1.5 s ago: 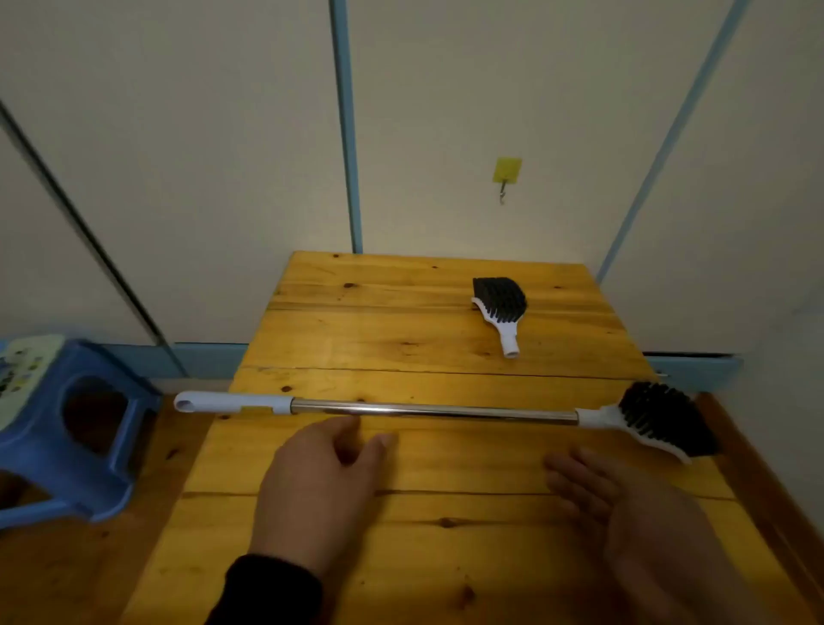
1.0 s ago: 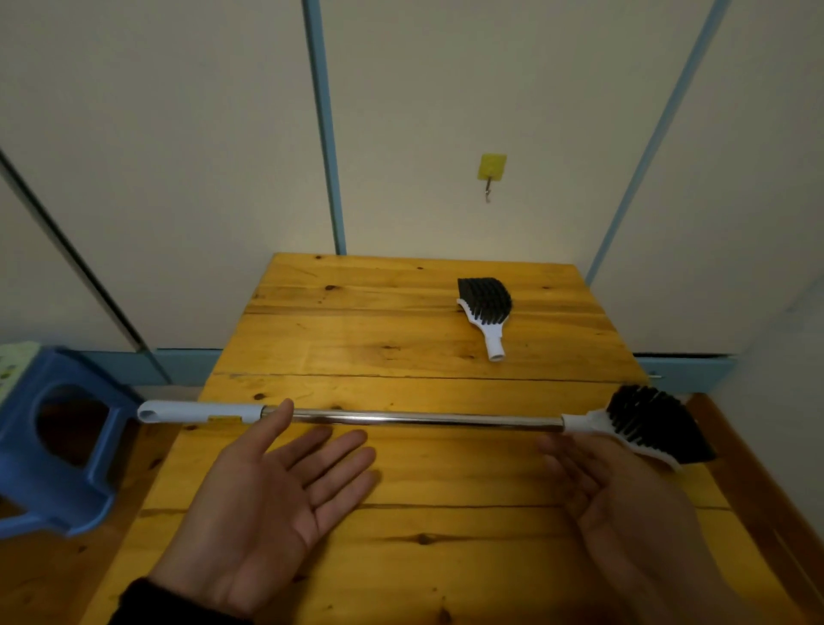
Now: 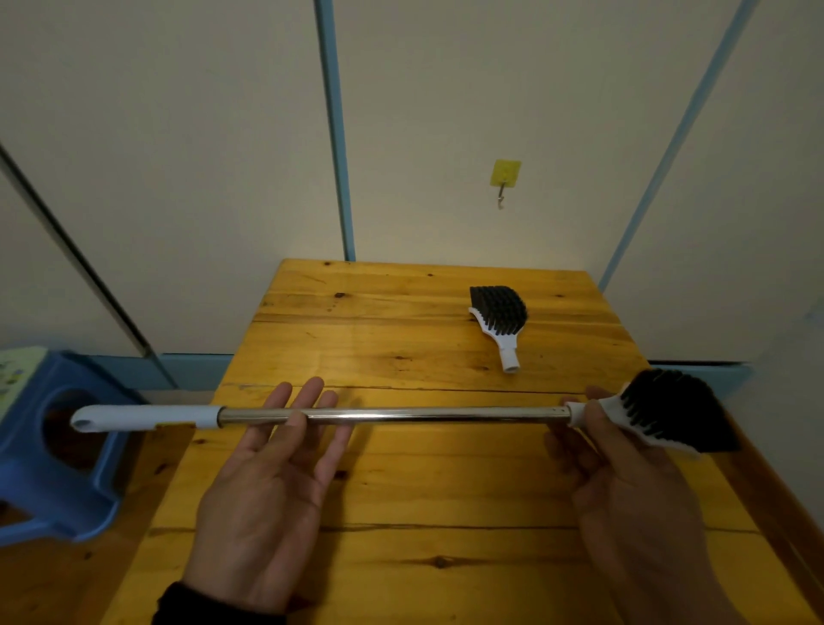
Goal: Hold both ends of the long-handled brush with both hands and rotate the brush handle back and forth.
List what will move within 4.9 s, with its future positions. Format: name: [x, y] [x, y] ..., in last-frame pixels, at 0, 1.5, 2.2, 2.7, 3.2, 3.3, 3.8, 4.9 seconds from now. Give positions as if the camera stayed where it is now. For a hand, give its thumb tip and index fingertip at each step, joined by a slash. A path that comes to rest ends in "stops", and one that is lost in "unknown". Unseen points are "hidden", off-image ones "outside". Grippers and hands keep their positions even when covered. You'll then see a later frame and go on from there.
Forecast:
metal brush handle with pale grip: [330, 415] [337, 405] [338, 403] [328, 403] [323, 384] [320, 383] [316, 414] [329, 404]
white brush head with black bristles: [662, 414] [671, 412] [672, 423] [661, 430] [662, 436] [658, 438] [658, 422] [662, 428]
left hand: [300, 416]/[300, 385] [297, 403]/[302, 376] [294, 404]/[300, 377] [290, 397]/[294, 379] [300, 388]/[296, 348] [299, 385]/[296, 347] [292, 389]/[287, 387] [307, 399]/[306, 378]
right hand: [590, 407]/[580, 392] [607, 413]/[608, 389] [607, 415]/[604, 394] [602, 423]/[595, 406] [599, 419]/[589, 411] [596, 422]/[585, 411] [599, 420]/[596, 402] [599, 424]/[602, 397]

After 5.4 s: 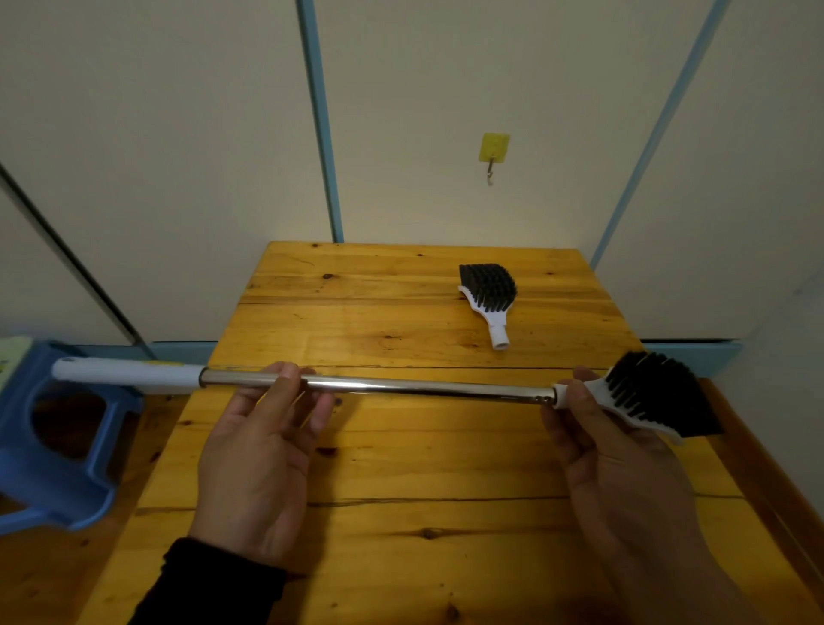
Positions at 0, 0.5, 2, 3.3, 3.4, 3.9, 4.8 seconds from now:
left hand: [292, 369]/[292, 361] [295, 368]/[285, 360] [305, 375]/[284, 354] [289, 378]/[294, 360] [291, 374]/[298, 362] [283, 362]/[285, 346] [306, 378]/[296, 357]

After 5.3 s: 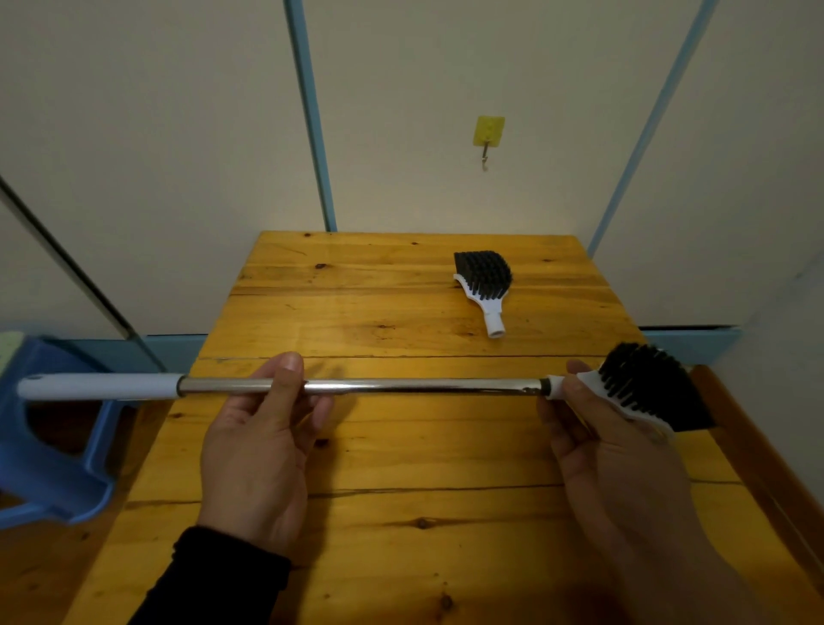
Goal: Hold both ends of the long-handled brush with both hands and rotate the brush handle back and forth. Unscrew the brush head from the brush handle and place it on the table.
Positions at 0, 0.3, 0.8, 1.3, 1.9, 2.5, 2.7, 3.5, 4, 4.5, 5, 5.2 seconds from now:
metal brush handle with pale grip: [291, 387] [301, 379] [299, 383] [294, 379] [294, 376] [295, 374] [291, 380] [292, 385] [283, 380] [283, 378] [275, 393] [293, 393]
white brush head with black bristles: [639, 388] [643, 389] [639, 387] [636, 388] [635, 389] [635, 389] [633, 387] [635, 390] [633, 389] [632, 389] [619, 361] [598, 328]
left hand: [293, 358]/[291, 352] [306, 367]/[303, 349] [302, 365]/[305, 356] [305, 363]/[300, 357] [300, 363]/[297, 355] [300, 362]/[300, 360] [296, 356]/[295, 365] [304, 365]/[307, 355] [304, 355]/[300, 359] [297, 354]/[297, 360] [312, 377]/[297, 369] [321, 381]/[296, 373]
right hand: [570, 384]/[582, 357] [574, 385]/[585, 357] [573, 387]/[583, 356] [575, 390]/[578, 362] [574, 388]/[577, 360] [570, 388]/[579, 361] [569, 387]/[578, 361] [570, 388]/[578, 364] [568, 390]/[580, 363] [567, 392]/[581, 366] [565, 387]/[556, 384] [566, 357]/[578, 348]

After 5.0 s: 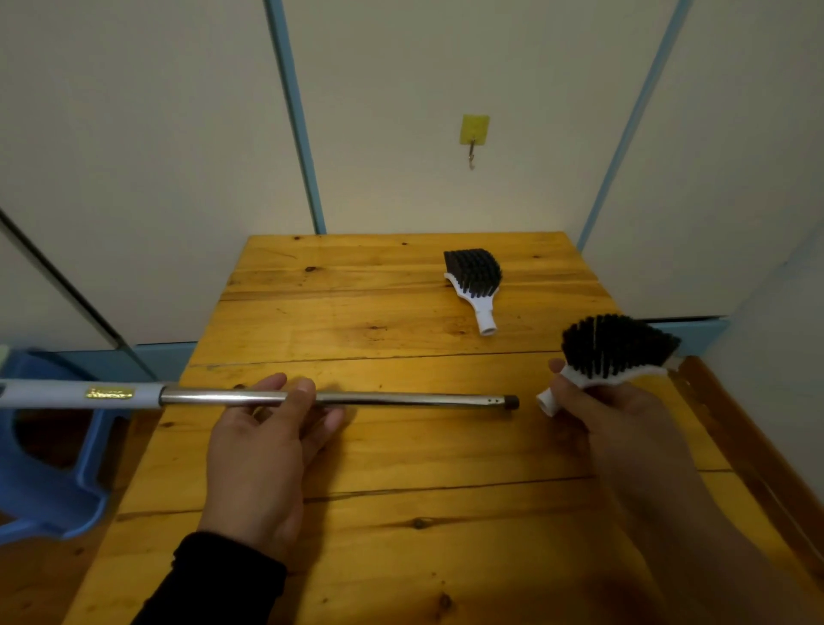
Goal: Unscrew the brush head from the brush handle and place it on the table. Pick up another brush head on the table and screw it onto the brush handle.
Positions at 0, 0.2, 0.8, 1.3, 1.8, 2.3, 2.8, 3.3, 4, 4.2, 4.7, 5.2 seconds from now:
metal brush handle with pale grip: [266, 398] [285, 397] [287, 397] [268, 399] [272, 395] [277, 391] [293, 389] [282, 389] [281, 383] [270, 383] [280, 381] [278, 378]
white brush head with black bristles: [609, 354] [588, 323] [556, 278] stops
white brush head with black bristles: [474, 281] [474, 281] [474, 281] [474, 281] [556, 296] [647, 384] [626, 366] [635, 358] [620, 365] [620, 365] [615, 379] [617, 378]
left hand: [304, 381]/[288, 373] [313, 385]/[288, 378] [320, 388]/[297, 379] [307, 385]/[278, 376] [306, 381]/[276, 371] [302, 378]/[277, 368] [313, 376]/[290, 355] [305, 378]/[284, 354] [304, 373]/[281, 355] [277, 359]/[277, 353] [296, 374]/[279, 356] [295, 363]/[275, 347]
right hand: [557, 382]/[548, 379] [557, 352]/[569, 342] [558, 304]/[573, 301] [471, 313]/[499, 321] [549, 341]/[519, 343] [611, 388]/[582, 382] [583, 357]/[564, 360] [574, 365]/[567, 352] [566, 372]/[558, 357] [561, 377]/[553, 361] [556, 382]/[546, 372] [556, 381]/[551, 373]

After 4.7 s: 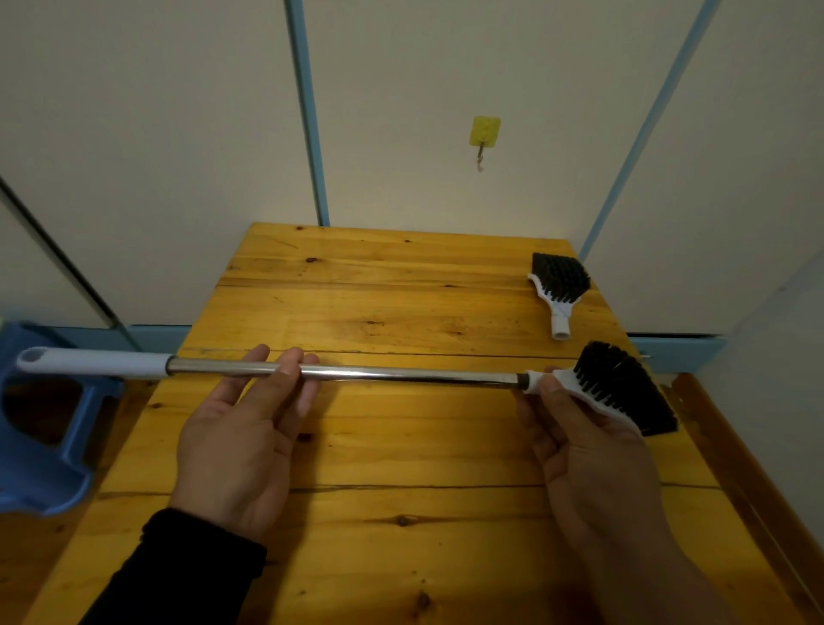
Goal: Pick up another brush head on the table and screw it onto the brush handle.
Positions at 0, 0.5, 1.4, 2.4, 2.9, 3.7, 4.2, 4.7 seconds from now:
metal brush handle with pale grip: [274, 369] [272, 366] [291, 373] [278, 363] [286, 365] [291, 363] [287, 365] [284, 362]
left hand: [291, 362]/[274, 344] [290, 352]/[271, 334] [292, 364]/[269, 350] [278, 345]/[272, 341] [283, 354]/[253, 347] [280, 360]/[256, 350] [274, 352]/[248, 342] [261, 345]/[241, 341]
right hand: [551, 387]/[542, 377] [551, 387]/[547, 378] [554, 385]/[557, 373] stops

